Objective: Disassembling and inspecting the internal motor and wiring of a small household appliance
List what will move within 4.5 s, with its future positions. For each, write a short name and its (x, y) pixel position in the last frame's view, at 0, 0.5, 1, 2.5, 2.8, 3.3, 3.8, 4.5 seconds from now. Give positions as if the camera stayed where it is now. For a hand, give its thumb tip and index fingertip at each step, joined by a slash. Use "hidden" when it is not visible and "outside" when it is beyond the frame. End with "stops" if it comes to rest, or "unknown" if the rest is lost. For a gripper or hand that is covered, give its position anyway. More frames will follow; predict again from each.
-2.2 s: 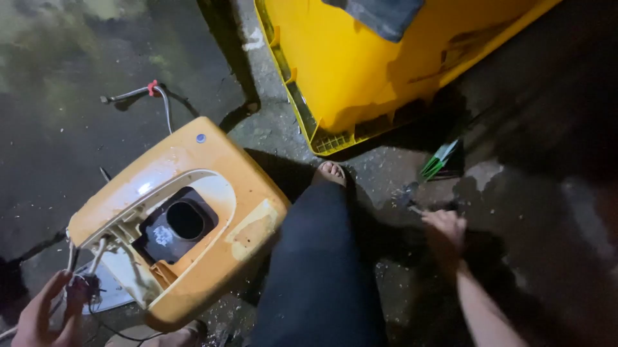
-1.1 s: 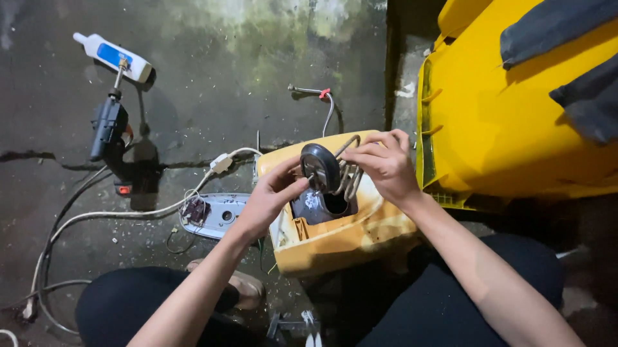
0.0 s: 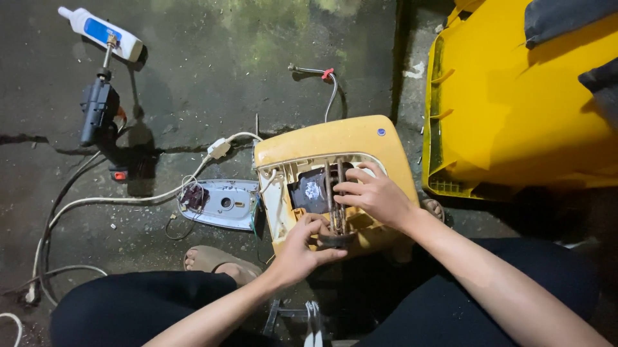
black rubber gasket ring: (335, 239) (344, 219) (336, 195) stops
left hand: (342, 256)/(326, 247) (348, 228)/(338, 215) (335, 192)/(323, 187) (327, 195)/(318, 181) (327, 194)/(319, 182) (331, 195)/(321, 184) (328, 194)/(321, 184) (334, 197)/(323, 185)
right hand: (349, 201)/(338, 197) (361, 195)/(353, 193) (352, 193)/(350, 183) (348, 190)/(352, 183) (345, 189)/(350, 180) (344, 191)/(350, 185) (342, 193)/(347, 187) (345, 200)/(354, 192)

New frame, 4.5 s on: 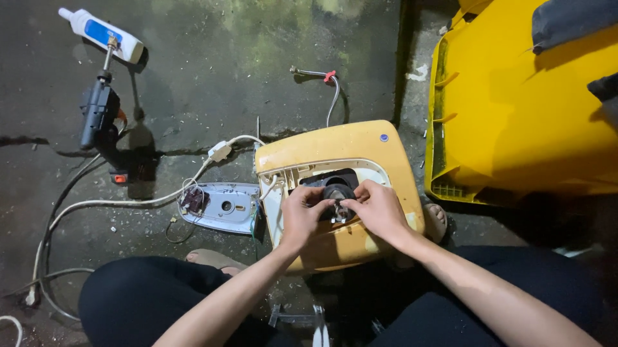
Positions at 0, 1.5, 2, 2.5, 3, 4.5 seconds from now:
left hand: (335, 202)/(323, 190) (339, 194)/(330, 177) (335, 195)/(330, 178) (340, 194)/(334, 179) (337, 186)/(326, 168) (329, 213)/(320, 179)
right hand: (346, 206)/(355, 198) (338, 226)/(349, 189) (337, 221)/(345, 185) (342, 218)/(347, 183) (335, 217)/(345, 184) (344, 193)/(351, 182)

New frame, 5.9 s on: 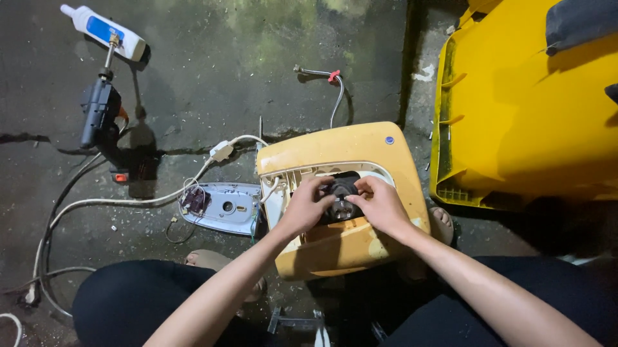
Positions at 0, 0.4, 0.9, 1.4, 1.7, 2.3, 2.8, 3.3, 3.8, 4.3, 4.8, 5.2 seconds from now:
metal heating element with oval flange: (340, 203) (342, 206) (343, 207) (341, 207) (343, 207) (341, 206) (339, 192) (337, 191) (335, 190) (335, 196) stops
black rubber gasket ring: (340, 200) (342, 202) (345, 200) (342, 200) (344, 200) (342, 203) (343, 207) (343, 208) (338, 207) (344, 201) (372, 182) (368, 182)
left hand: (336, 202)/(334, 180) (336, 200)/(337, 183) (335, 203)/(340, 186) (333, 207)/(331, 189) (334, 204)/(329, 190) (330, 188)/(328, 193) (329, 183)/(326, 187) (326, 181)/(325, 187) (324, 179)/(322, 185) stops
right hand: (350, 201)/(354, 189) (349, 204)/(351, 186) (351, 207)/(352, 190) (349, 207)/(352, 189) (352, 205)/(353, 188) (354, 204)/(351, 187) (357, 209)/(348, 193) (358, 210)/(349, 196) (346, 209)/(341, 195) (342, 208)/(337, 195) (378, 167)/(366, 160) (356, 198)/(352, 189)

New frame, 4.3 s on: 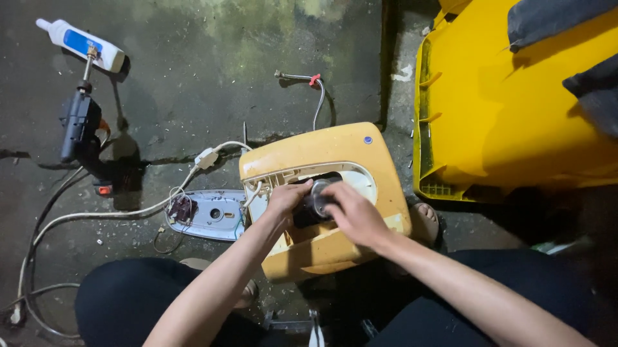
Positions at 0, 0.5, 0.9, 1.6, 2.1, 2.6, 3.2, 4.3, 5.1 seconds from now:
black rubber gasket ring: (327, 200) (354, 181) stops
left hand: (311, 180)/(308, 187) (308, 181)/(306, 188) (308, 179)/(306, 187) (305, 176)/(308, 182) (312, 190)/(315, 194) (324, 200)/(315, 190) (322, 202)/(316, 193) (321, 199)/(308, 199) (325, 205)/(320, 204)
right hand: (326, 207)/(321, 194) (360, 165)/(348, 159) (340, 197)/(336, 188) (345, 205)/(339, 194) (345, 208)/(339, 199) (341, 208)/(338, 202) (349, 210)/(341, 197) (350, 208)/(339, 190) (345, 205)/(342, 201)

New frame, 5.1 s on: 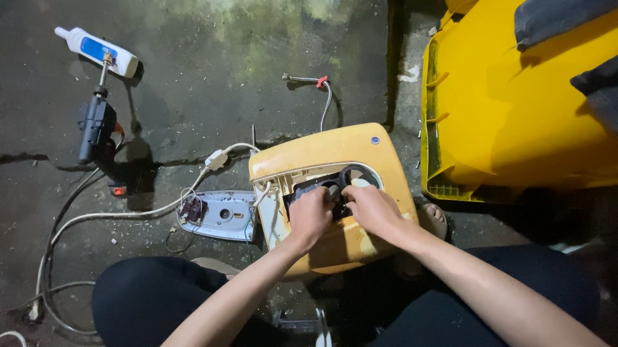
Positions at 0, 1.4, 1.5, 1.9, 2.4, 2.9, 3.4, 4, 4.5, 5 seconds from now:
black rubber gasket ring: (358, 180) (358, 180) (358, 180) (358, 180) (358, 180) (358, 180) (357, 184) (349, 192) (334, 199) (333, 198)
left hand: (330, 204)/(325, 203) (326, 202)/(329, 187) (323, 207)/(324, 193) (329, 215)/(325, 205) (330, 217)/(324, 206) (331, 213)/(326, 213) (329, 211)/(324, 209) stops
right hand: (350, 204)/(347, 200) (345, 199)/(342, 200) (343, 198)/(341, 200) (340, 192)/(339, 195) (337, 188)/(336, 194) (334, 189)/(334, 193) (360, 173)/(359, 170) (358, 180)/(356, 178) (342, 196)/(341, 190) (342, 200)/(336, 194)

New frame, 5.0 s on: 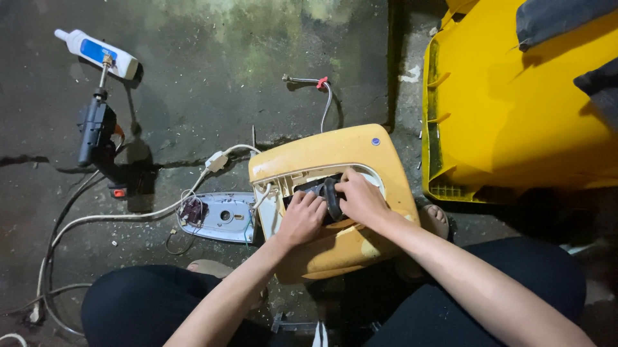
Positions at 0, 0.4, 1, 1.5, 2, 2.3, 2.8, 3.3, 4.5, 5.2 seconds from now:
left hand: (326, 207)/(321, 206) (325, 205)/(323, 208) (340, 226)/(324, 185) (332, 223)/(315, 194) (343, 221)/(323, 186) (344, 222)/(325, 188) (337, 217)/(328, 189) (330, 211)/(324, 189) (339, 222)/(340, 220) (341, 221)/(334, 221)

